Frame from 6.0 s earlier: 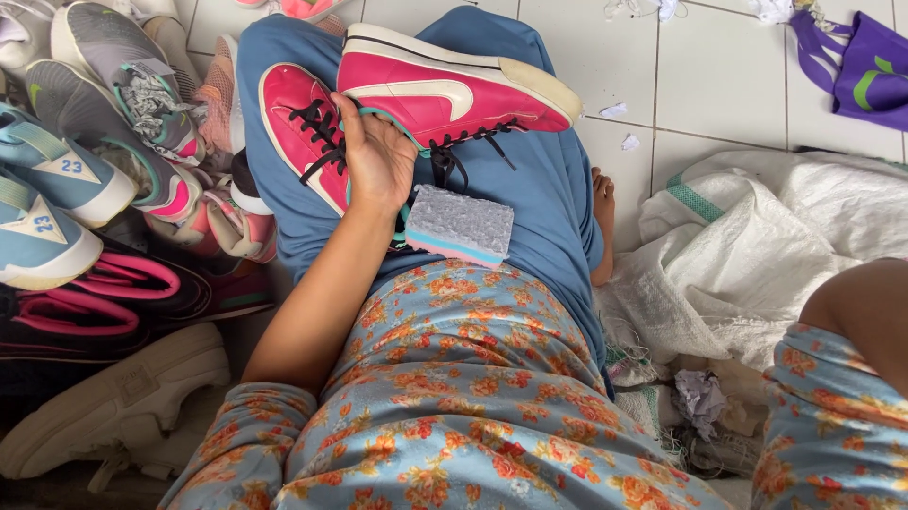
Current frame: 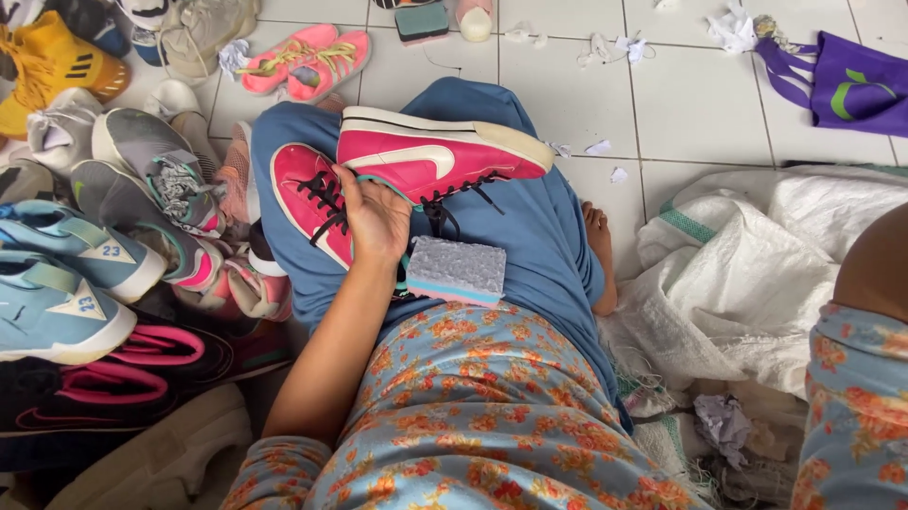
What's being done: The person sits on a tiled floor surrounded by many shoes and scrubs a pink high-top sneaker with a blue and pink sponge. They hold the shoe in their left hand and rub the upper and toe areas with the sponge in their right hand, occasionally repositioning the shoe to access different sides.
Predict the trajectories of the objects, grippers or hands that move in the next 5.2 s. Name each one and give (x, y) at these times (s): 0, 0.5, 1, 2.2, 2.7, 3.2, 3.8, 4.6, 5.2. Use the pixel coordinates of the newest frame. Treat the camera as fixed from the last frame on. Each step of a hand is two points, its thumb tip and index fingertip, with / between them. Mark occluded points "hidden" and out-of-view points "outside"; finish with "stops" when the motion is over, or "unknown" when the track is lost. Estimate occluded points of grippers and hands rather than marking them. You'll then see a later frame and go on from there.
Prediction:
blue and pink sponge: (457, 271) (457, 271) (457, 271) (446, 142) (418, 183) (487, 167) (410, 174) (473, 191) (444, 154)
left hand: (337, 171)/(374, 147) (332, 165)/(359, 199) (331, 172)/(356, 211) (345, 193)/(402, 178) (335, 186)/(402, 167) (345, 193)/(399, 174) (338, 180)/(402, 165) (342, 190)/(397, 177) (339, 188)/(397, 173)

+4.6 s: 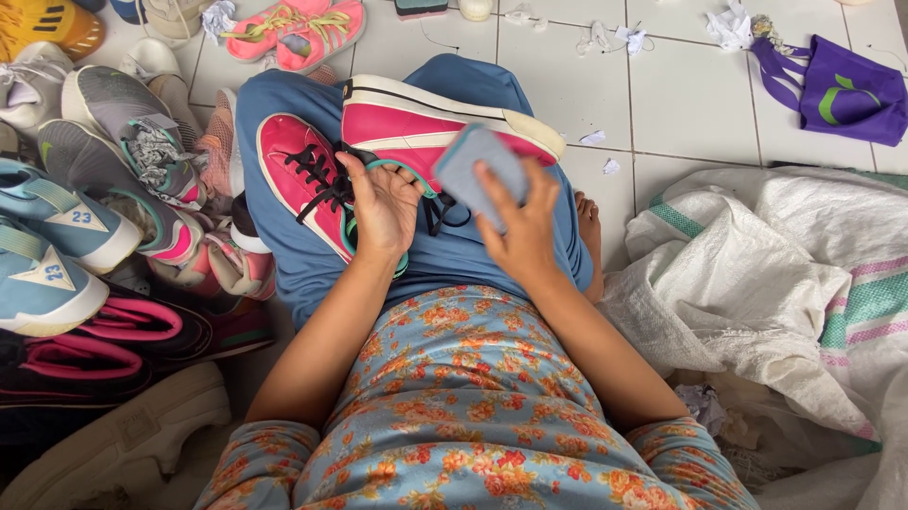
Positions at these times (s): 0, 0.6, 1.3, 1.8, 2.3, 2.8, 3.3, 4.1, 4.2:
blue and pink sponge: (481, 176) (456, 135) (495, 138) (469, 172) (439, 166) (457, 113) (487, 168) (434, 168) (453, 134)
right hand: (482, 203)/(484, 164) (452, 176)/(448, 129) (481, 174)/(486, 128) (466, 201)/(476, 159) (439, 193)/(436, 151) (448, 156)/(446, 102) (475, 197)/(489, 156) (432, 203)/(428, 161) (445, 174)/(441, 127)

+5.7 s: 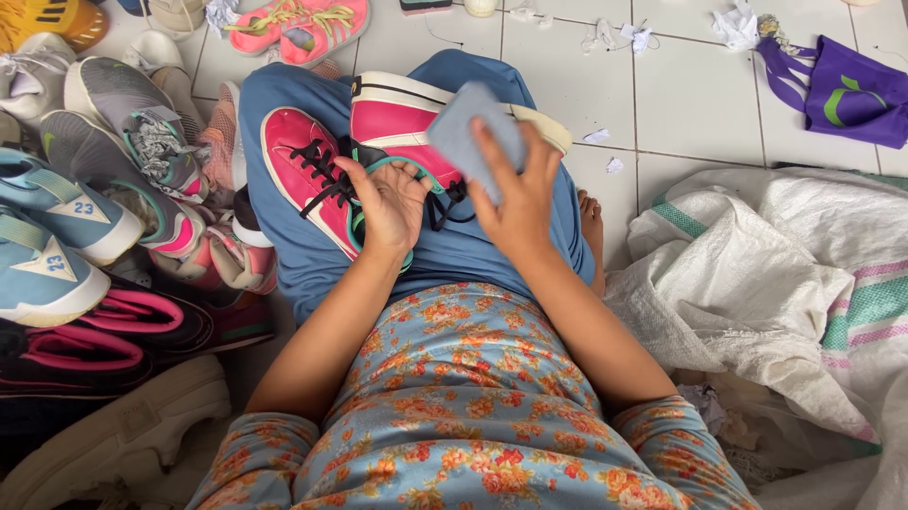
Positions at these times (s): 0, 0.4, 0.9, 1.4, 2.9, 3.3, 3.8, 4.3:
blue and pink sponge: (477, 140) (451, 109) (493, 140) (470, 169) (486, 155) (476, 156) (409, 141) (498, 121)
right hand: (465, 175)/(468, 130) (450, 155)/(444, 97) (478, 174)/(491, 126) (471, 197)/(477, 153) (483, 187)/(488, 138) (479, 187)/(480, 140) (423, 171)/(404, 118) (486, 161)/(489, 108)

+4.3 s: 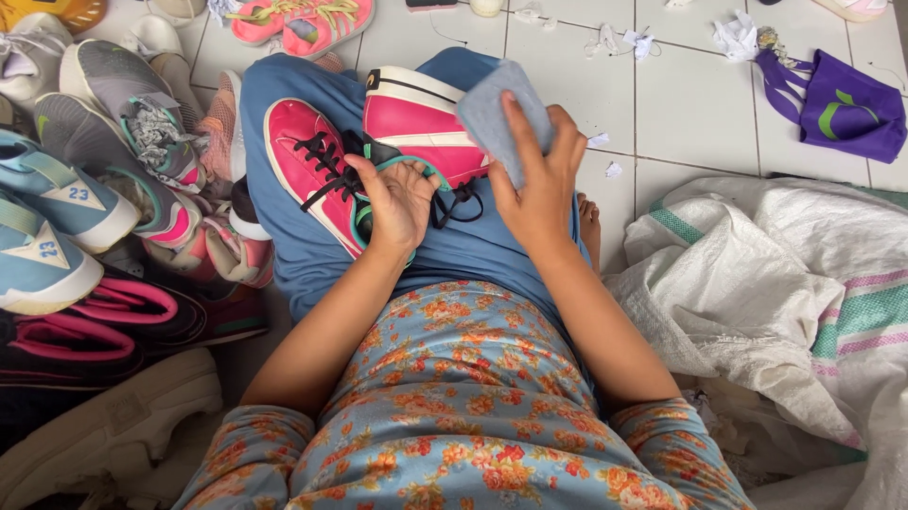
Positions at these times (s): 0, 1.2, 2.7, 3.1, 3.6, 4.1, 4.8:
pink sneaker with black laces: (454, 127) (451, 131) (470, 120) (465, 120) (465, 116) (465, 115) (462, 106)
blue and pink sponge: (505, 122) (531, 153) (526, 138) (525, 140) (519, 138) (527, 137) (494, 144)
left hand: (354, 172)/(419, 153) (455, 164)/(449, 153) (493, 146)/(478, 160) (478, 180)/(462, 167) (488, 172)/(473, 149) (471, 178)/(464, 176) (456, 156)/(451, 174)
right hand: (491, 161)/(497, 108) (516, 175)/(543, 137) (498, 161)/(545, 125) (490, 165)/(544, 128) (488, 167)/(539, 127) (492, 164)/(546, 123) (484, 173)/(518, 130)

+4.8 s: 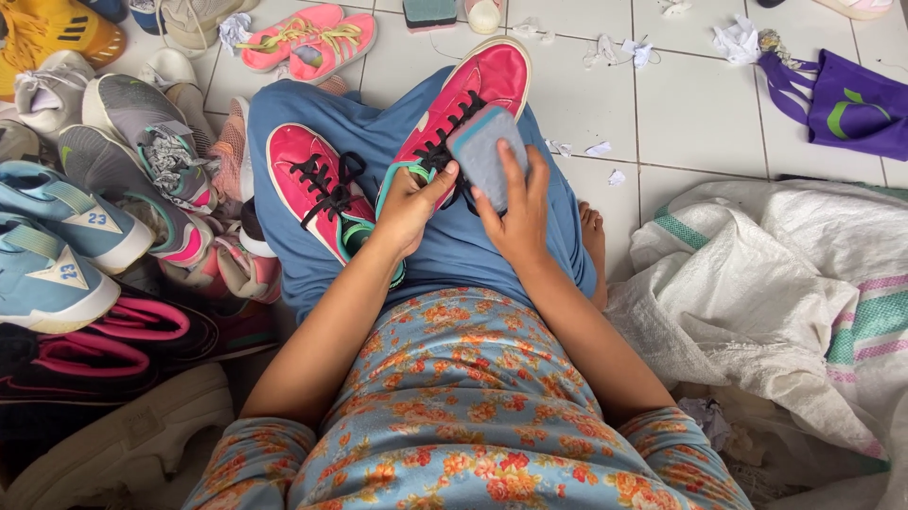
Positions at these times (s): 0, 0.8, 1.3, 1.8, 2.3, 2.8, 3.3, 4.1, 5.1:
pink sneaker with black laces: (457, 120) (453, 119) (438, 119) (428, 122) (422, 122) stops
blue and pink sponge: (488, 156) (511, 148) (457, 176) (475, 166) (446, 184) (466, 171) (444, 185) (464, 167) (460, 163)
left hand: (453, 169)/(449, 187) (427, 159)/(428, 179) (414, 154)/(431, 162) (403, 154)/(422, 158) (395, 149)/(423, 151) (388, 143)/(420, 146) (387, 150)/(419, 150) (385, 141)/(422, 143) (384, 140)/(419, 145)
right hand: (480, 185)/(511, 141) (493, 181)/(528, 137) (455, 208)/(472, 159) (467, 199)/(487, 151) (451, 214)/(455, 166) (463, 205)/(472, 157) (449, 215)/(450, 168) (458, 199)/(469, 152) (455, 194)/(465, 148)

